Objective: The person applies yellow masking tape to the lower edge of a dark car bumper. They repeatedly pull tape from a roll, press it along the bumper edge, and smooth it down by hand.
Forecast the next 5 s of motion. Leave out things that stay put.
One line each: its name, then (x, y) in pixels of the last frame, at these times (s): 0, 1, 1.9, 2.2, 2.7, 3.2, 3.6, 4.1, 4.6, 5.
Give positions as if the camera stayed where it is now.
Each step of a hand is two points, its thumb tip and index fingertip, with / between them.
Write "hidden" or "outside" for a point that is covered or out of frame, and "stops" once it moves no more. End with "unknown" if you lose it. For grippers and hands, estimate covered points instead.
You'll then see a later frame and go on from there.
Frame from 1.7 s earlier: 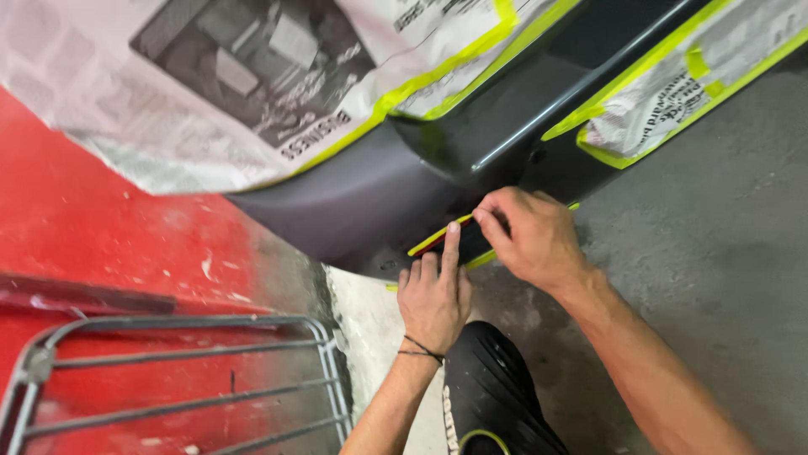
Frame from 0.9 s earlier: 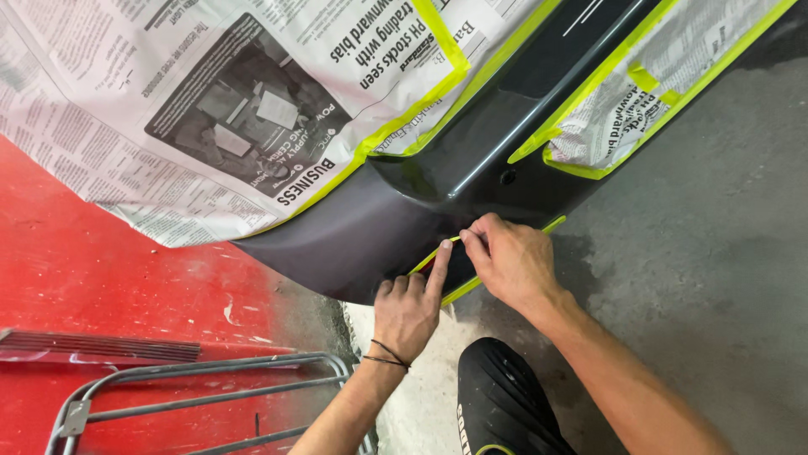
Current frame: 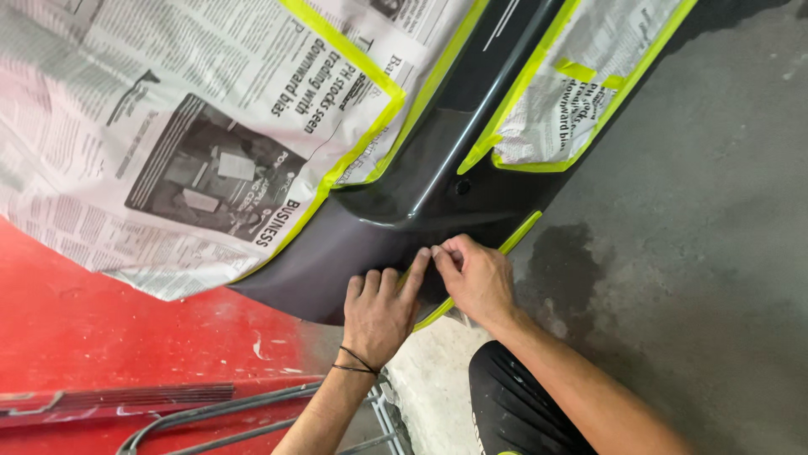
strip of yellow masking tape: hidden (420, 255) (424, 256) hidden hidden hidden (426, 256) (422, 263) (416, 270) (412, 276)
left hand: (412, 293)/(421, 250) (391, 284)/(413, 253) (394, 279)/(419, 255) (393, 280)/(421, 253) (390, 277)/(418, 252) (397, 281)/(421, 256) (394, 278)/(422, 255) (390, 275)/(418, 255) (401, 277)/(424, 253) (427, 325)/(413, 304)
right hand: (435, 249)/(443, 251) (442, 252)/(447, 255) (431, 256)/(434, 263) (431, 257)/(432, 264) (428, 260)/(422, 268) (431, 259)/(431, 263) (434, 257)/(436, 261) (429, 263)/(427, 271) (438, 274)/(435, 273) (456, 266)/(449, 254)

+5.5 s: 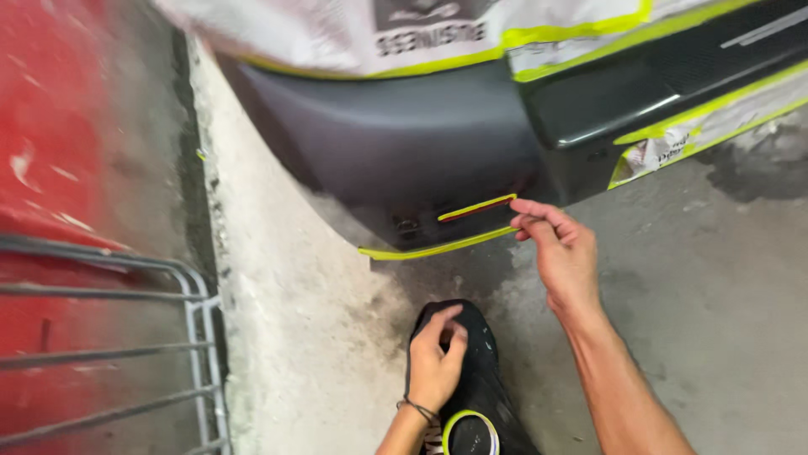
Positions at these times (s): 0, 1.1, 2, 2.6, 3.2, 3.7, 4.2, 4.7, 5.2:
left hand: (464, 330)/(463, 307) (472, 324)/(475, 307) stops
right hand: (527, 220)/(516, 205) (538, 220)/(531, 209) (520, 217)/(534, 212) (527, 210)/(540, 206) (518, 212)/(535, 209) (517, 212)/(524, 210) (527, 212)/(517, 211) (526, 230)/(528, 215) (521, 216)/(521, 211)

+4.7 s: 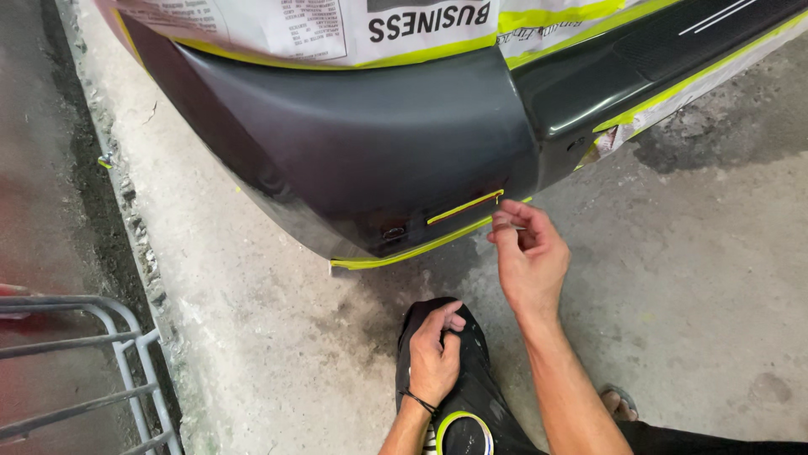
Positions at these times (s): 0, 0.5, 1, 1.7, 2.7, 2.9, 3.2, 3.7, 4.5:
roll of yellow masking tape: (465, 436) (465, 436) (465, 436) (465, 436) (472, 445) (471, 441) (446, 363) (488, 318) (475, 317)
left hand: (448, 334)/(458, 305) (448, 335)/(458, 305) (447, 334)/(458, 304) (451, 337)/(462, 306) outside/(461, 452) (450, 454)/(452, 425) (439, 374)/(434, 377) (439, 269)/(426, 258) (407, 225)/(397, 225)
right hand: (504, 221)/(502, 205) (499, 207)/(496, 202) (504, 217)/(493, 205) (501, 218)/(487, 205) (492, 239)/(486, 206) (489, 235)/(489, 192) (482, 234)/(481, 189) (484, 309)/(469, 294) (467, 308)/(456, 296)

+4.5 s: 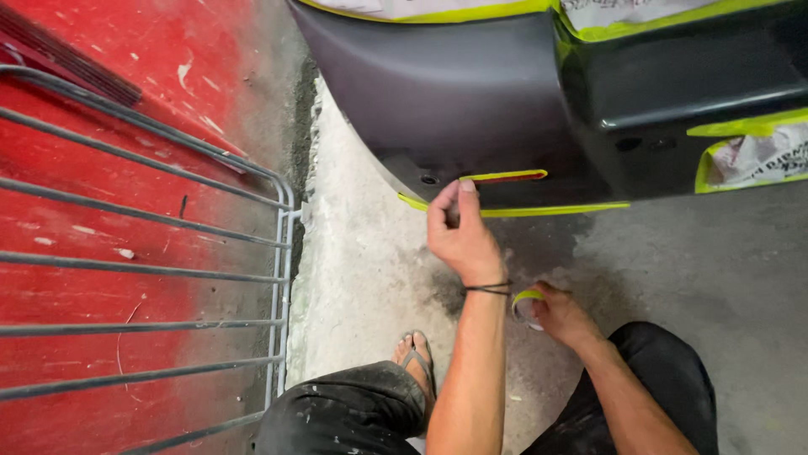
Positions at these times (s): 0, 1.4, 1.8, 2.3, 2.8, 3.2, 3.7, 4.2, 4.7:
roll of yellow masking tape: (529, 308) (538, 305) (543, 301) (546, 301) (545, 299) (498, 304) (523, 304) (555, 327) (577, 327)
left hand: (466, 186)/(461, 183) (521, 219)/(512, 228) (519, 216)/(511, 227) (468, 204)/(455, 184) (468, 199)/(461, 176) (447, 184)/(444, 182) (457, 180)/(449, 184) (489, 272)/(492, 255) (515, 221)/(473, 172)
right hand: (532, 299)/(527, 284) (542, 294)/(538, 280) (549, 292)/(542, 279) (552, 290)/(544, 276) (547, 286)/(545, 271) (503, 296)/(497, 278) (530, 298)/(520, 283) (590, 324)/(574, 299) (602, 320)/(600, 304)

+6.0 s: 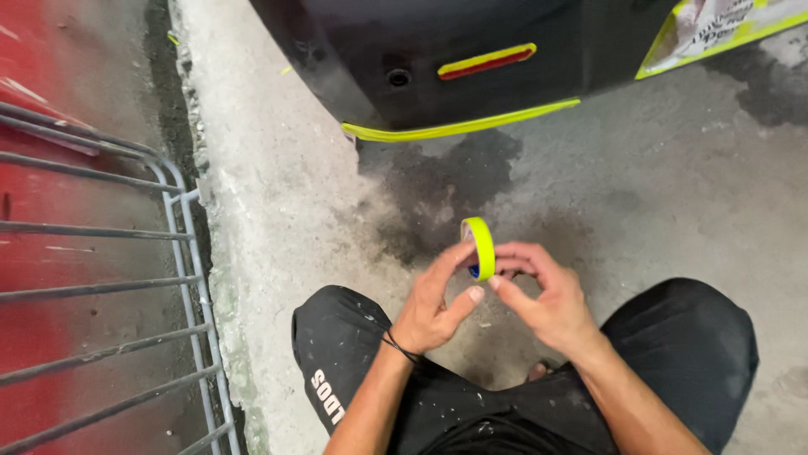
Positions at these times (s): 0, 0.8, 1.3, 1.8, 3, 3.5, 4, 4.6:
roll of yellow masking tape: (477, 248) (450, 260) (432, 263) (444, 264) (438, 308) (467, 252) (466, 240) (432, 214)
strip of yellow masking tape: hidden hidden hidden hidden hidden hidden (557, 209) (522, 207)
left hand: (474, 288)/(475, 251) (453, 301)/(458, 273) (454, 310)/(455, 274) (462, 295)/(469, 271) (443, 341)/(463, 313) (475, 299)/(502, 278) (456, 275)/(496, 250) (443, 240)/(454, 229)
right hand: (497, 284)/(496, 253) (479, 295)/(488, 255) (469, 301)/(471, 267) (474, 303)/(481, 262) (470, 328)/(473, 308) (527, 283)/(532, 269) (582, 195)/(579, 195) (573, 203)/(574, 196)

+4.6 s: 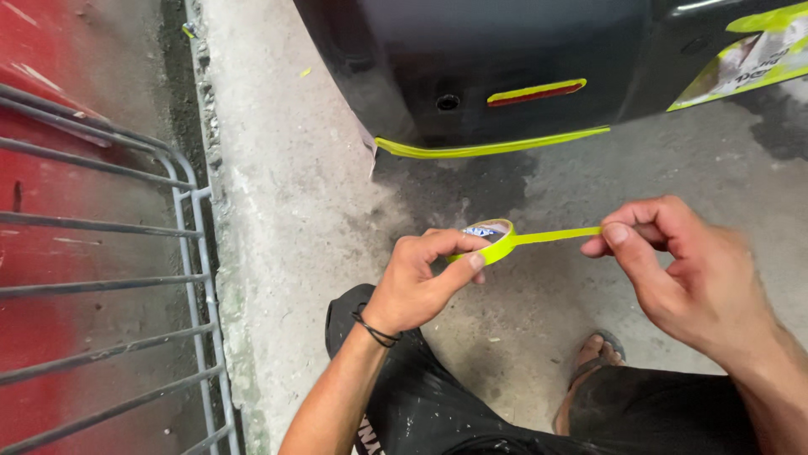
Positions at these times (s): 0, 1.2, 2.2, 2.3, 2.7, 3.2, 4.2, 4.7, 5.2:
roll of yellow masking tape: (482, 243) (400, 432) hidden hidden hidden hidden hidden hidden hidden
strip of yellow masking tape: (558, 234) (516, 270) (504, 131) (501, 139) (529, 122) (541, 91) stops
left hand: (475, 261)/(486, 250) (475, 318)/(462, 294) (469, 132)/(467, 124) (468, 140)/(465, 132) (499, 133)/(487, 129) (510, 109)/(497, 107) stops
right hand: (612, 235)/(611, 227) (559, 269)/(552, 254) (558, 146)/(549, 135) (551, 149)/(551, 142) (581, 118)/(586, 118) (606, 99)/(603, 91) (609, 103)/(628, 92) (604, 100)/(621, 99) (594, 109)/(618, 96)

